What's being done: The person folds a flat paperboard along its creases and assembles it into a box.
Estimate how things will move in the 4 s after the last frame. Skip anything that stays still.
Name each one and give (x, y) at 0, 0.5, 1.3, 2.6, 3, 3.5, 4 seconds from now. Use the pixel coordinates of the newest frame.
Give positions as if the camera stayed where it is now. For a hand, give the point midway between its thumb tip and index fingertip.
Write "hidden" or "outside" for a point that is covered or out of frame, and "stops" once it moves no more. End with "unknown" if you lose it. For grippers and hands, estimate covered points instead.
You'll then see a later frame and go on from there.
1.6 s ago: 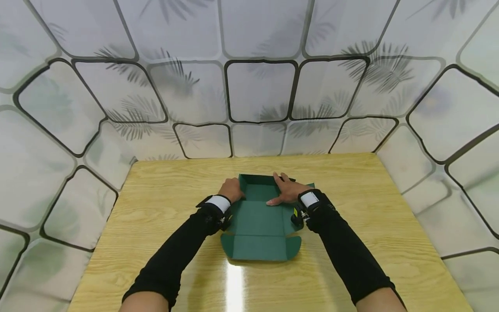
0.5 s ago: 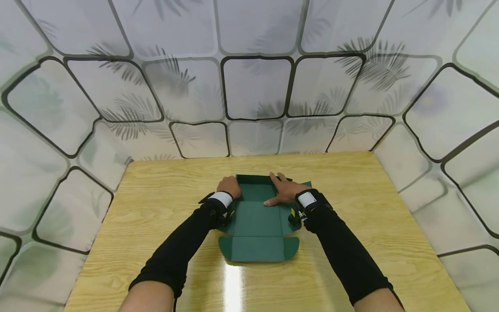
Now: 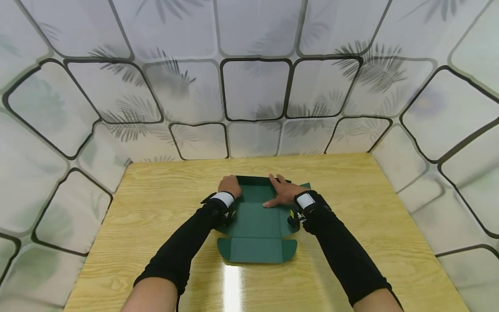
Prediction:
green paperboard box: (257, 218) (256, 218) (262, 220) (268, 221) (268, 206) stops
left hand: (236, 188) (237, 187) (228, 184) (229, 198) (234, 211) (238, 206) (238, 184)

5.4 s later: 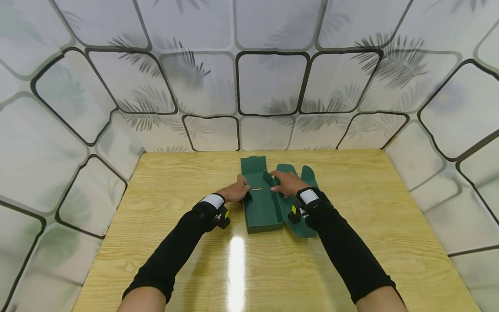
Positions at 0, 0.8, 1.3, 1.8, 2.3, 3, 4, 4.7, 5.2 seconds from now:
green paperboard box: (277, 199) (277, 200) (277, 201) (276, 202) (276, 203) (277, 206) (272, 209) stops
left hand: (246, 185) (252, 184) (251, 182) (247, 178) (251, 181) (248, 180) (249, 183) (252, 196) (251, 197)
right hand: (270, 181) (270, 186) (270, 187) (270, 185) (269, 182) (267, 184) (266, 185) (264, 192) (263, 192)

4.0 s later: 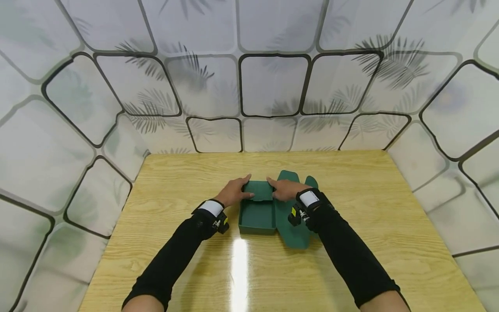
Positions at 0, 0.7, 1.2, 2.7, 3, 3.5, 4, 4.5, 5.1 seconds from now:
green paperboard box: (275, 209) (276, 212) (276, 212) (279, 209) (279, 200) (274, 193) stops
left hand: (252, 184) (255, 197) (254, 197) (253, 199) (252, 200) (252, 201) (252, 201) (251, 199) (243, 182)
right hand: (269, 186) (267, 192) (266, 192) (265, 189) (269, 184) (275, 190) (276, 189) (287, 176) (299, 173)

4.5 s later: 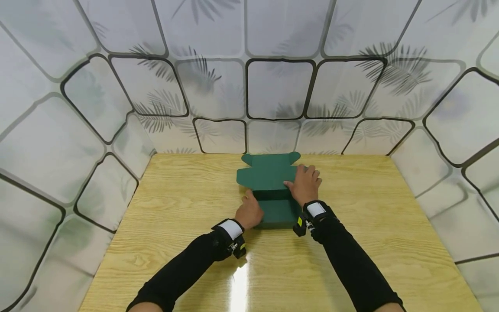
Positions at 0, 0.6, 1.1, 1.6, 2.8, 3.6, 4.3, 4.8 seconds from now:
left hand: (254, 199) (246, 183) (250, 183) (254, 179) (258, 180) (260, 170) (254, 167) (257, 170)
right hand: (290, 178) (302, 175) (303, 178) (297, 174) (296, 168) (289, 162) (293, 167) (300, 161)

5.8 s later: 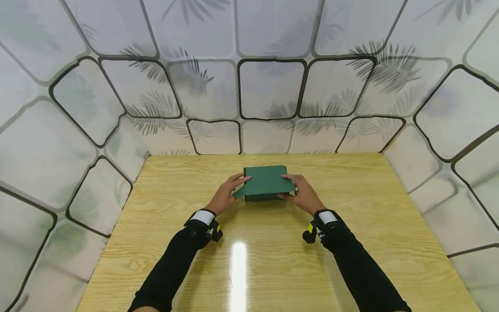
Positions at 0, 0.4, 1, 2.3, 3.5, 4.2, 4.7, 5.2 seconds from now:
left hand: (241, 185) (241, 188) (253, 189) (245, 174) (246, 171) (244, 175) stops
right hand: (280, 186) (277, 195) (277, 186) (280, 168) (289, 176) (287, 167) (290, 168) (287, 174)

